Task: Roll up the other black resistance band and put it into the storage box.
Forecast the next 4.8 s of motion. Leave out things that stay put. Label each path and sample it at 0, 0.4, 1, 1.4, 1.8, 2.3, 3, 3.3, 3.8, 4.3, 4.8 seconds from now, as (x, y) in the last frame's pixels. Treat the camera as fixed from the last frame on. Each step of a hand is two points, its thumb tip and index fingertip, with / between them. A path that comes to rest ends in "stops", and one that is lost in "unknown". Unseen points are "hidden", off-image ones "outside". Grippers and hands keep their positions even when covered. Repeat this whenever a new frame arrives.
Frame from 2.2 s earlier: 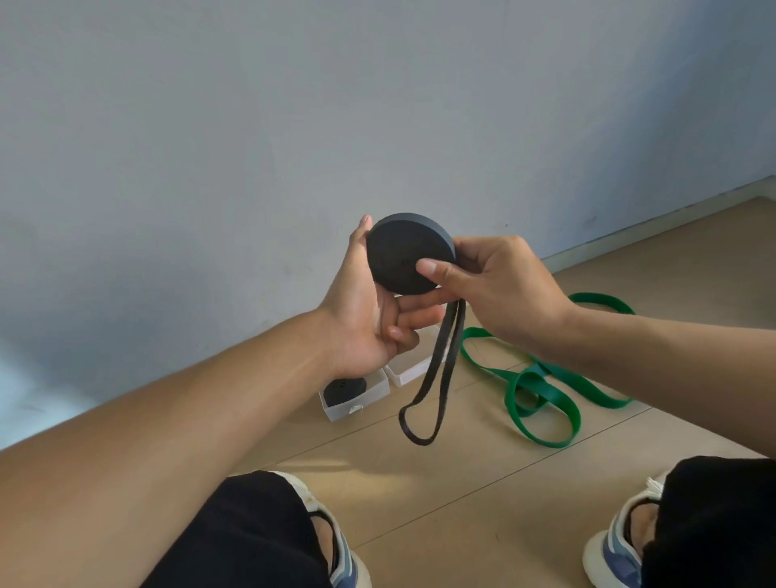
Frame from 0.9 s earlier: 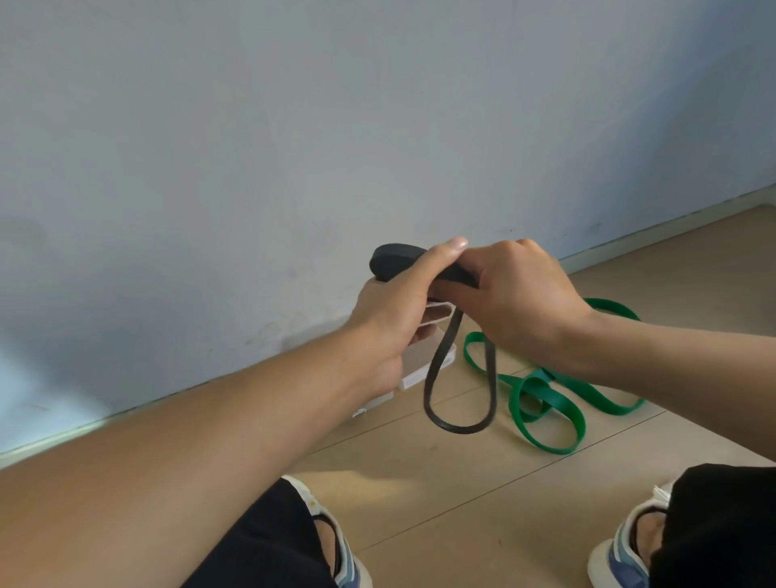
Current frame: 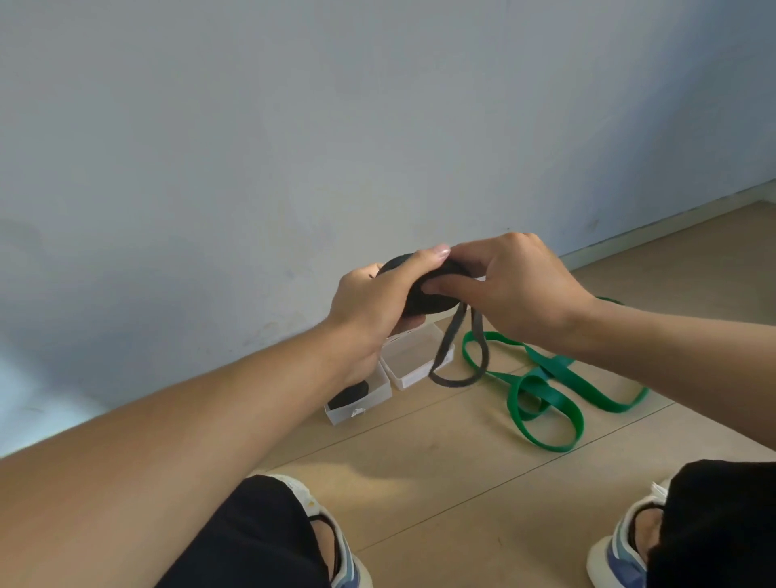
black resistance band: (424, 285) (419, 264) (431, 291) (427, 271) (409, 264) (439, 315) (437, 318) (434, 298) (448, 332) (440, 353) (439, 327)
left hand: (451, 250)/(432, 273) (408, 225)/(425, 247) (443, 244)/(427, 273) (415, 221)/(422, 249) (376, 224)/(421, 247) (444, 334)/(421, 324) (428, 322)/(425, 318) (423, 307)/(422, 305) (449, 327)/(431, 310) (438, 336)/(419, 332) (424, 311)/(421, 312)
right hand: (433, 274)/(426, 274) (433, 263)/(474, 257) (436, 284)/(469, 263) (437, 265)/(475, 254) (437, 266)/(465, 261) (449, 302)/(465, 283) (444, 304)/(476, 282) (459, 279)/(481, 266) (455, 310)/(463, 290) (445, 331)/(471, 309) (463, 295)/(465, 282)

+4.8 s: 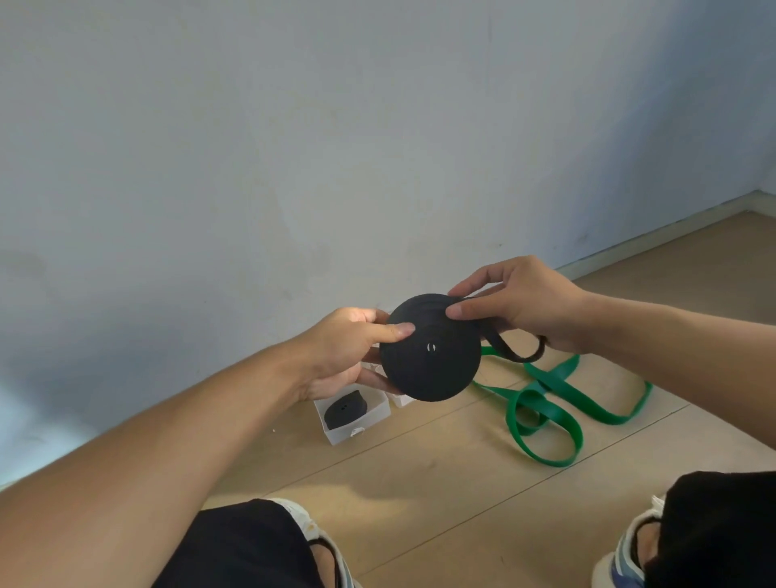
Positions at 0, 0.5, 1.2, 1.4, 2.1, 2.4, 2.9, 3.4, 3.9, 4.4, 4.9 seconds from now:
black resistance band: (430, 347) (406, 411) (403, 368) (402, 365) (400, 370) (394, 377) (396, 370) (379, 339) (376, 334) (366, 328) (372, 309)
left hand: (415, 331)/(414, 332) (425, 393)/(420, 384) (412, 333)/(417, 331) (409, 328)/(416, 328) (408, 315)/(417, 339) (414, 331)/(412, 348) (413, 325)/(412, 334) (384, 294)/(386, 296) (377, 289)/(375, 295) (368, 281)/(367, 291) (364, 262)/(356, 279)
right hand: (451, 315)/(454, 302) (461, 371)/(442, 353) (456, 330)/(444, 319) (455, 328)/(441, 316) (461, 324)/(444, 305) (468, 320)/(449, 311) (469, 318)/(453, 310) (457, 311)/(451, 314) (462, 282)/(442, 277) (458, 301)/(440, 288) (424, 313)/(417, 292)

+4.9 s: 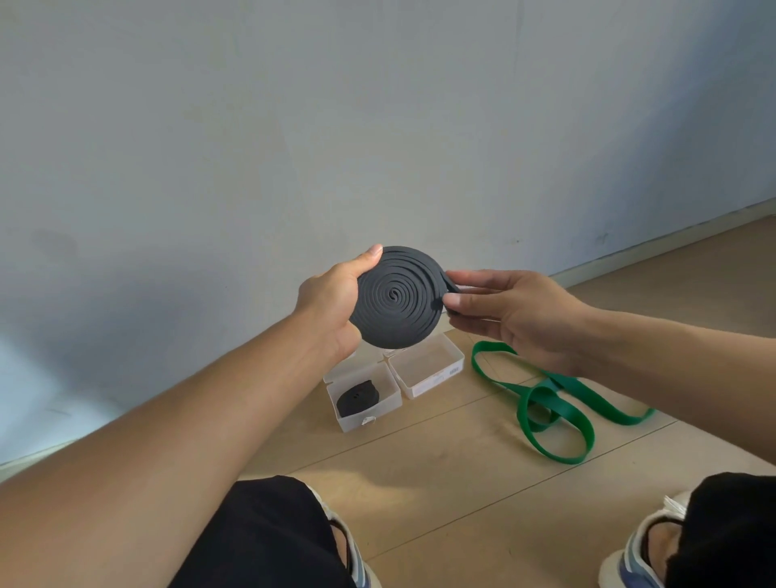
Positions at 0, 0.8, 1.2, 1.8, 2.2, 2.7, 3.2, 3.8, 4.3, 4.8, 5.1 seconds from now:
black resistance band: (396, 297) (343, 310) (335, 322) (341, 360) (337, 370) (357, 386) (360, 394) stops
clear plastic storage box with small sticker: (363, 395) (363, 395) (363, 395) (363, 395) (363, 395) (363, 395) (351, 379) (344, 379) stops
left hand: (391, 250)/(381, 268) (340, 300)/(342, 317) (335, 337)/(340, 330) (347, 376)/(327, 366) (346, 383)/(324, 377) (356, 390)/(341, 394) (337, 422)/(340, 411) (360, 416)/(352, 407) (361, 406)/(353, 402) stops
right hand: (450, 302)/(442, 282) (374, 307)/(349, 301) (354, 346)/(342, 337) (357, 366)/(355, 376) (349, 377)/(352, 382) (369, 386)/(373, 392) (370, 392)/(376, 395) (368, 400)/(380, 394) (378, 393)/(380, 393) stops

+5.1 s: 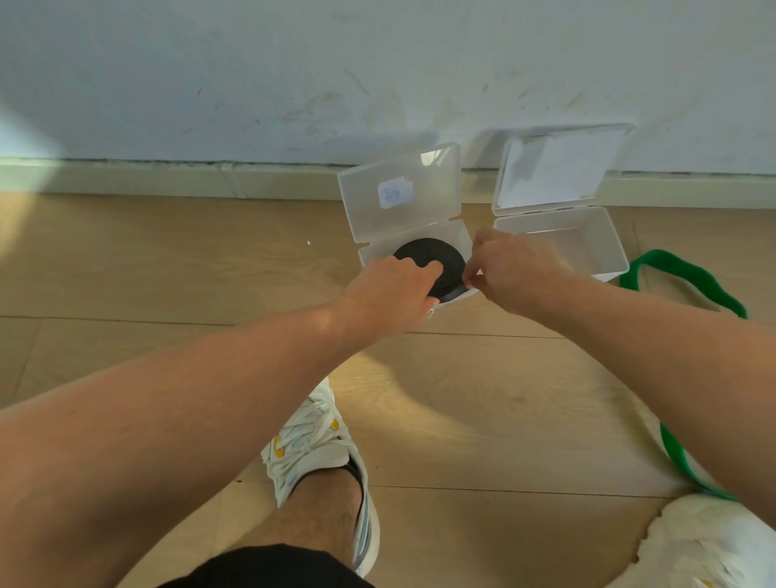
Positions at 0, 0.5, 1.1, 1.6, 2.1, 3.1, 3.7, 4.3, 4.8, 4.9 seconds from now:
black resistance band: (432, 267) (434, 265) (424, 261) (424, 262) (422, 262) (412, 262) (413, 262) (419, 264) (435, 270) (435, 270)
clear plastic storage box with small sticker: (411, 236) (407, 235) (391, 238) (391, 238) (387, 240) (376, 243) (375, 243) (388, 238) (427, 262) (427, 262)
left hand: (436, 288)/(422, 274) (441, 291)/(426, 276) (436, 286)/(413, 291) (441, 286)/(415, 294) (436, 287)/(411, 297) (435, 284)/(411, 299) (435, 285)/(412, 298) (416, 301)/(419, 286) (388, 248)/(364, 247) (398, 253)/(365, 240)
right hand: (473, 273)/(466, 286) (457, 278)/(468, 276) (463, 281)/(465, 276) (455, 284)/(455, 263) (479, 257)/(463, 271) (456, 263)/(447, 266) (451, 273)/(460, 282) (479, 308)/(452, 266) (508, 182)/(529, 174) (490, 181)/(510, 174)

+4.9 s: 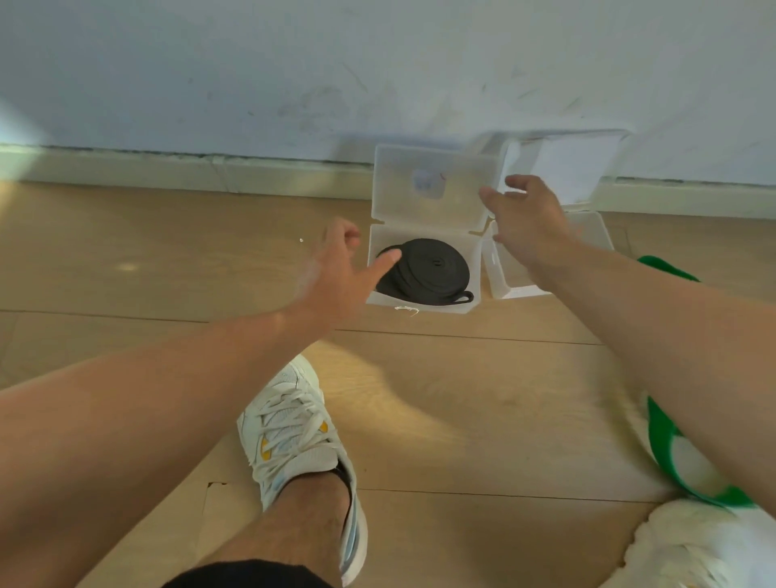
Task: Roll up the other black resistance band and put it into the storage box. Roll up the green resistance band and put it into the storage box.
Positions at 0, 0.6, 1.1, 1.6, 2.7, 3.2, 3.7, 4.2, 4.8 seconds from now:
green resistance band: (667, 427) outside outside hidden hidden hidden hidden hidden hidden
left hand: (392, 253)/(359, 239) (533, 349)/(536, 324) outside unknown
right hand: (486, 183)/(506, 176) (677, 420)/(708, 386) outside unknown

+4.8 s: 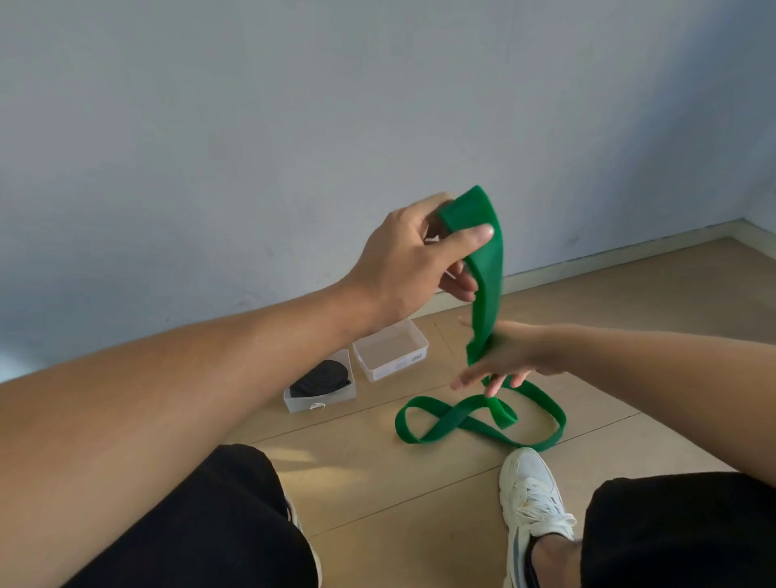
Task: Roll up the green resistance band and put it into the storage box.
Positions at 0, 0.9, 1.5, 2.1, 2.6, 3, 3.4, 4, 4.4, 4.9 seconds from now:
green resistance band: (485, 333) (511, 323) (540, 336) (429, 391) (409, 377) (412, 374) (412, 366) (418, 369) (433, 369) (415, 368)
left hand: (477, 232)/(471, 241) (447, 332)/(437, 335) (438, 273)/(425, 293) (432, 277)/(418, 306) (401, 272)/(393, 292) (413, 266)/(410, 277) (410, 246)/(411, 266) (415, 272)/(415, 280) (410, 261)/(419, 285) (416, 275)/(416, 296)
right hand: (453, 389)/(458, 340) (579, 270)/(568, 272) (560, 342)/(561, 325) (409, 323)/(425, 293) (409, 310)/(414, 278) (405, 301)/(407, 269) (403, 290)/(410, 254) (394, 291)/(404, 245) (393, 281)/(409, 174) (388, 307)/(388, 198)

